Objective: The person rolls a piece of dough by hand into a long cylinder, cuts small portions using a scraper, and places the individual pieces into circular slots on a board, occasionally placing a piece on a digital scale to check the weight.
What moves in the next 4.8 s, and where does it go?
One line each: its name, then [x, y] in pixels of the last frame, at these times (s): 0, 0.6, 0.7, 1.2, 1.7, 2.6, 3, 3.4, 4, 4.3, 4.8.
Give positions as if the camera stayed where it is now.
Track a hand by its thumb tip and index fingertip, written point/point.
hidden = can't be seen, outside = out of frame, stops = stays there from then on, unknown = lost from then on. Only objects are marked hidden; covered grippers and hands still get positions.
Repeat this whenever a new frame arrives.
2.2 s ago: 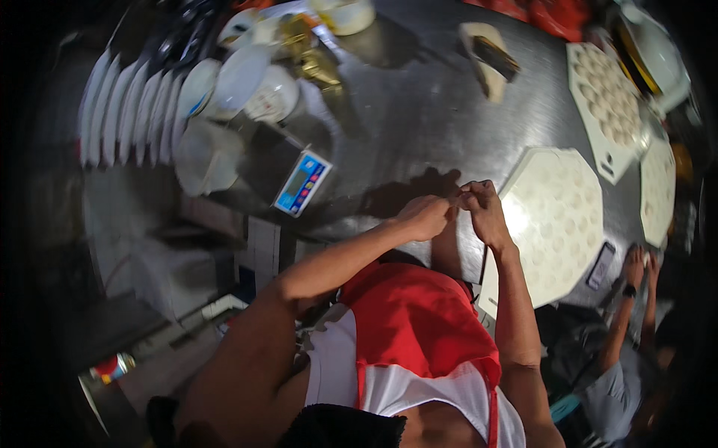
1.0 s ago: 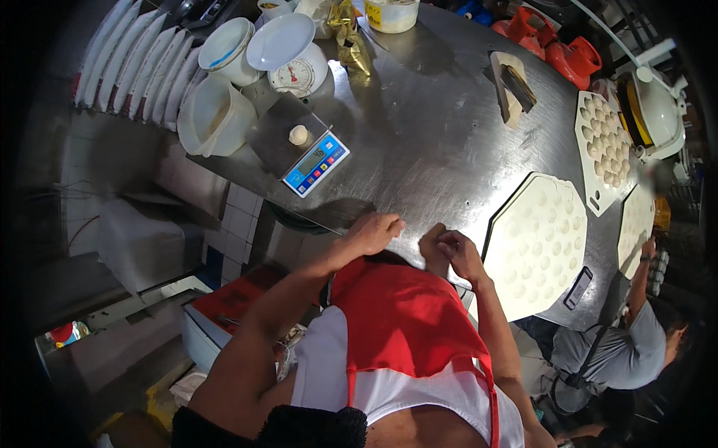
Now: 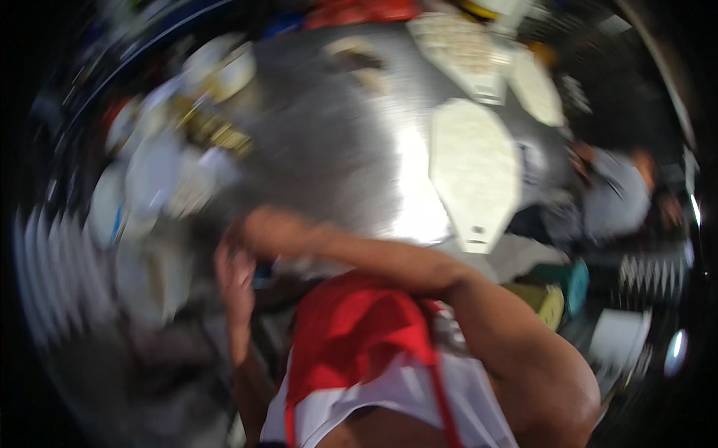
small dough ball: hidden hidden hidden hidden hidden [461, 126] [441, 148] [410, 182] [399, 201] [395, 212] [417, 215]
left hand: [239, 254]/[232, 234] [224, 244]/[224, 237] [226, 237]/[223, 226] [334, 195]/[334, 204] [397, 173]/[389, 175] [403, 221]/[400, 226] [400, 177]/[397, 180] [402, 180]/[400, 184] [385, 195]/[386, 201] [387, 206]/[380, 208] [406, 208]/[406, 211]
right hand: [251, 238]/[245, 234] [235, 235]/[232, 223] [230, 231]/[233, 220] [338, 211]/[340, 178] [475, 146]/[476, 142] [462, 129]/[466, 125] [409, 189]/[411, 171] [416, 186]/[409, 177] [398, 202]/[405, 186] [392, 221]/[397, 199] [415, 218]/[421, 204]

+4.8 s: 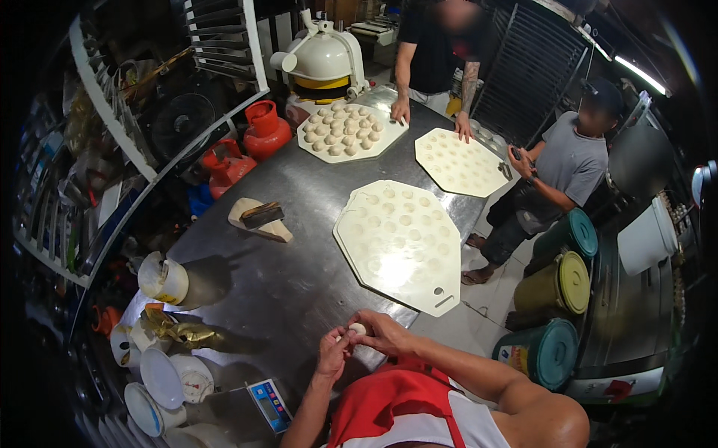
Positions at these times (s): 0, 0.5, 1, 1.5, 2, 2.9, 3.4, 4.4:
dough scraper with wooden handle: [263, 215] [263, 215] [263, 215] [243, 200] [302, 222] [242, 243] stops
long strip of dough: hidden hidden hidden hidden [257, 230] [284, 293] [319, 327] [334, 340]
small dough ball: [356, 332] [386, 206] [372, 196] stops
left hand: [348, 329]/[351, 329] [326, 338]/[326, 329] [262, 271]/[261, 269] [242, 219]/[232, 219] [241, 244]/[232, 239] [283, 323]/[269, 317] [304, 348]/[291, 334] [351, 348]/[335, 332]
right hand: [353, 337]/[352, 323] [384, 210]/[383, 202] [292, 214]/[285, 205] [254, 203]/[240, 188] [315, 227]/[290, 215] [285, 304]/[270, 294] [327, 326]/[320, 314] [355, 343]/[344, 324]

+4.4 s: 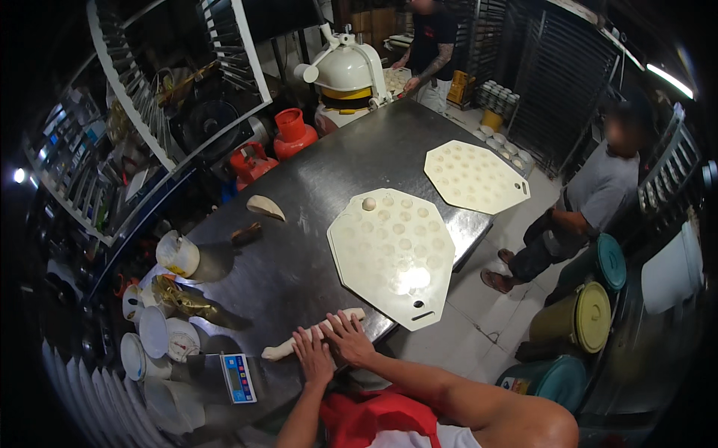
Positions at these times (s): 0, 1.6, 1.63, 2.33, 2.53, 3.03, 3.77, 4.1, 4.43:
long strip of dough: [313, 334] [344, 296] [345, 298] [317, 312] [344, 317] [344, 308] [345, 280] [347, 293] [341, 275]
small dough ball: hidden hidden hidden [334, 269] [363, 246] [386, 198] stops
small dough ball: hidden hidden hidden hidden hidden hidden [349, 258] [384, 208] [383, 211]
left hand: [328, 346]/[316, 328] [352, 283]/[357, 278] [353, 282]/[360, 277] [356, 291]/[353, 284] [353, 275]/[353, 276] [349, 285]/[340, 268] [360, 266]/[360, 272] [350, 285]/[345, 273] [352, 280]/[349, 271]
right hand: [332, 341]/[324, 321] [357, 274]/[352, 261] [358, 276]/[353, 265] [329, 276]/[339, 282] [364, 251]/[367, 253] [374, 231]/[378, 228] [346, 275]/[351, 276] [386, 219]/[390, 211] [350, 262]/[348, 257]

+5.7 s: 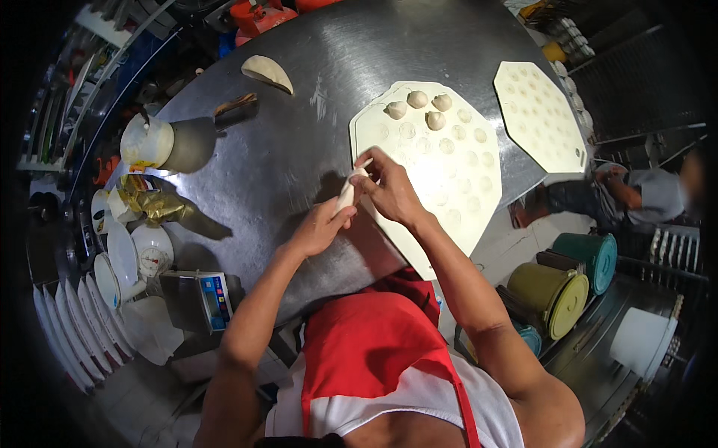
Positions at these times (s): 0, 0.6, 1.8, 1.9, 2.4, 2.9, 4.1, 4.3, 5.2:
long strip of dough: [347, 196] [339, 199] [354, 198] [355, 198] [381, 194] [361, 210] [386, 203] stops
small dough ball: hidden hidden hidden hidden [398, 180] [421, 149] [427, 148] stops
left hand: [347, 213]/[347, 204] [345, 197]/[343, 182] [362, 188]/[358, 157] [365, 191]/[359, 162] [382, 204]/[376, 202] [362, 200]/[366, 175] [382, 198]/[388, 171] [386, 204]/[388, 173] [390, 196]/[388, 171]
right hand: [351, 186]/[355, 178] [378, 147]/[379, 138] [406, 134]/[409, 126] [383, 163]/[387, 156] [377, 180]/[389, 189] [422, 156]/[427, 145] [436, 155]/[445, 144] [408, 187]/[411, 181] [459, 134]/[464, 129]

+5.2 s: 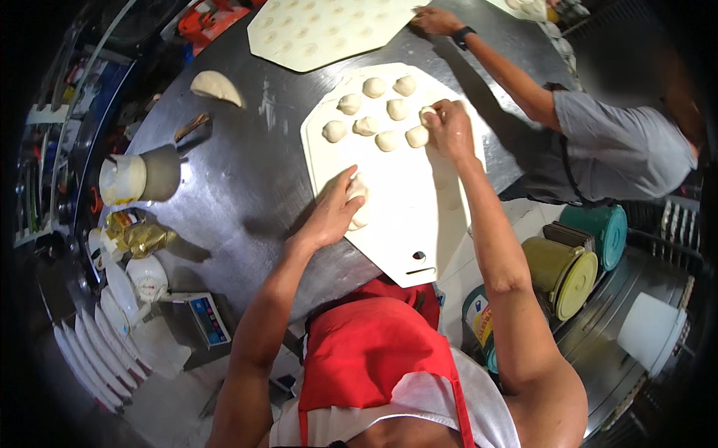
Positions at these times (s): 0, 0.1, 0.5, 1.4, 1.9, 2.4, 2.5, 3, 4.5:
large piece of dough: [217, 87] [217, 87] [217, 87] [217, 87] [217, 87] [217, 87] [217, 87] [217, 87] [278, 290]
long strip of dough: [357, 202] [357, 196] [346, 216] [352, 188] [336, 221] [353, 207] [355, 205] [262, 252] hidden
small dough ball: hidden hidden hidden hidden hidden [375, 189] [457, 133] [455, 115] [455, 115]
left hand: [355, 198]/[351, 171] [357, 196]/[350, 164] [354, 228]/[354, 221] [349, 196]/[341, 162] [337, 232]/[338, 231] [366, 207]/[366, 195] [354, 210]/[357, 201] [270, 255]/[268, 243] [293, 301]/[266, 274]
right hand: [428, 116]/[433, 109] [410, 132]/[415, 125] [337, 213]/[357, 202] [426, 107]/[427, 101] [319, 227]/[347, 220] [385, 185]/[384, 177] [446, 134]/[447, 127] [279, 119]/[286, 105] [322, 276]/[306, 267]

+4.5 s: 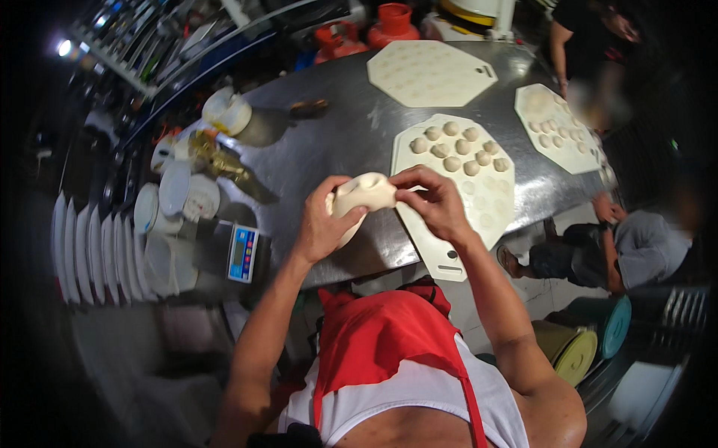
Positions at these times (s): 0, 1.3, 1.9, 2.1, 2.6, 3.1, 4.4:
large piece of dough: [361, 196] [322, 211] [329, 209] [326, 226] [331, 217] [316, 238] [339, 227]
left hand: [366, 212]/[354, 189] [324, 229]/[315, 219] [332, 193]/[323, 176] [336, 229]/[328, 208] [335, 211]/[324, 190] [345, 232]/[344, 228] [353, 218]/[352, 212]
right hand: [396, 196]/[389, 186] [340, 218]/[340, 210] [335, 194]/[334, 174] [338, 230]/[337, 208] [341, 214]/[346, 192] [342, 230]/[346, 218] [357, 200]/[358, 194]

